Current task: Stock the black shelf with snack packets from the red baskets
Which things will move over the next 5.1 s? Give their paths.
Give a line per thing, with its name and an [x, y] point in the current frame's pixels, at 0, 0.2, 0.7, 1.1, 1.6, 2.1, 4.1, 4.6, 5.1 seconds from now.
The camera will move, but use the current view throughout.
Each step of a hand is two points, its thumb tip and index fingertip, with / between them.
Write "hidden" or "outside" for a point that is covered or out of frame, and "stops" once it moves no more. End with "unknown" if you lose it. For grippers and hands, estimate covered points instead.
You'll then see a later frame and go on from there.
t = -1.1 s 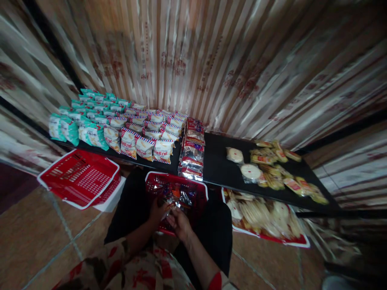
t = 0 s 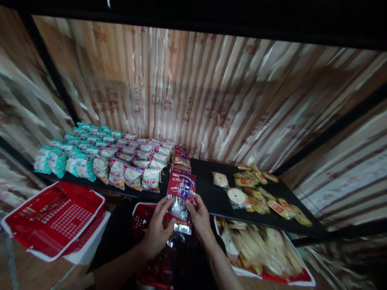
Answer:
red and silver snack packet: [180, 198] [188, 176] [186, 154] [184, 152] stops
left hand: [171, 219]/[172, 200] [181, 195]/[185, 184] [185, 162]/[186, 155] [184, 156]/[184, 153] [184, 156]/[182, 153] [189, 162]/[192, 158] [155, 248]/[153, 239] unknown
right hand: [187, 200]/[187, 195] [194, 176]/[196, 174] [191, 154]/[192, 151] [189, 153]/[188, 152] [186, 153]/[186, 152] [193, 159]/[192, 157] [164, 238]/[160, 239] [159, 247]/[153, 240] [162, 249]/[157, 248]

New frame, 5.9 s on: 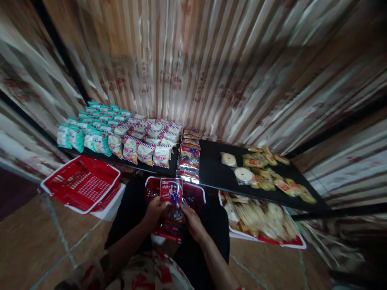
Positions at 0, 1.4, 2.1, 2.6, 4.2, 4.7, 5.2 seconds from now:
red and silver snack packet: [171, 205] [197, 138] [192, 136] stops
left hand: [170, 203]/[167, 202] [194, 151]/[192, 140] [195, 148]/[195, 141] [195, 148]/[194, 141] [166, 213]/[169, 211] unknown
right hand: [180, 206]/[176, 207] [206, 135]/[205, 137] [199, 136]/[199, 135] [197, 137]/[198, 136] [171, 212]/[168, 210] [169, 215]/[165, 214] unknown

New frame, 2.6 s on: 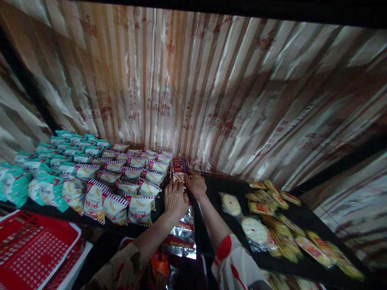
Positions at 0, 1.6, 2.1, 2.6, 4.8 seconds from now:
red and silver snack packet: hidden hidden hidden outside [181, 186]
left hand: [184, 195]/[183, 182] outside unknown
right hand: [186, 174]/[188, 172] outside outside unknown

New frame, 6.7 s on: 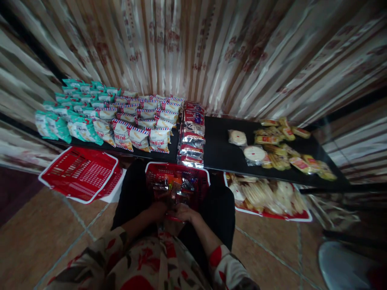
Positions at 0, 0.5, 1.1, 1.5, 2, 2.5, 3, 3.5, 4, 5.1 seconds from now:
red and silver snack packet: hidden [171, 204] [185, 180] [195, 168] [218, 147] [216, 137] [222, 140] [200, 122] [195, 122] [194, 122]
left hand: [169, 220]/[170, 217] [166, 212]/[169, 204] [168, 188]/[168, 192] [187, 177]/[188, 177] [186, 164]/[189, 161] [184, 155]/[190, 152] [203, 149]/[201, 137] [202, 161]/[201, 148] [199, 160]/[201, 149] [196, 159]/[201, 148]
right hand: [169, 215]/[169, 216] [180, 214]/[171, 215] [197, 180]/[200, 163] [200, 184]/[198, 177] [226, 153]/[226, 153] [223, 140]/[223, 140] [230, 142]/[229, 143] [209, 123]/[215, 119] [201, 121]/[206, 117] [196, 121]/[201, 117]

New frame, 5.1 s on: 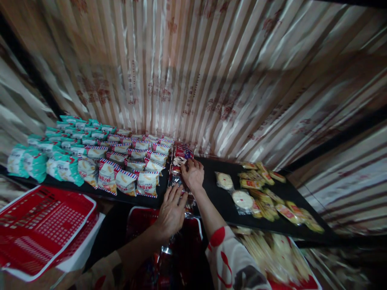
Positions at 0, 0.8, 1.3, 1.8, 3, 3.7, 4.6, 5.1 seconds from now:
red and silver snack packet: hidden hidden hidden outside [191, 178] [184, 171] [181, 154] [181, 154]
right hand: [183, 165]/[188, 160] [159, 277]/[159, 277] outside outside [198, 179]/[203, 171] [191, 174]/[194, 167] [199, 173]/[196, 168] [203, 164]/[193, 160]

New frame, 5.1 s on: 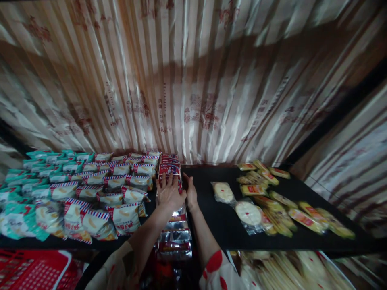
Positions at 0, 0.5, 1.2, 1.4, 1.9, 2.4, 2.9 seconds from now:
left hand: [183, 191]/[177, 176] [179, 191]/[174, 176] [172, 190]/[168, 175] [170, 189]/[166, 175] [171, 189]/[166, 175] [172, 187]/[165, 175] [166, 183]/[165, 175]
right hand: [191, 177]/[182, 174] [186, 176]/[177, 175] [178, 176]/[172, 173] [177, 176]/[171, 173] [180, 171]/[173, 170] [184, 177]/[177, 174] [179, 191]/[174, 186]

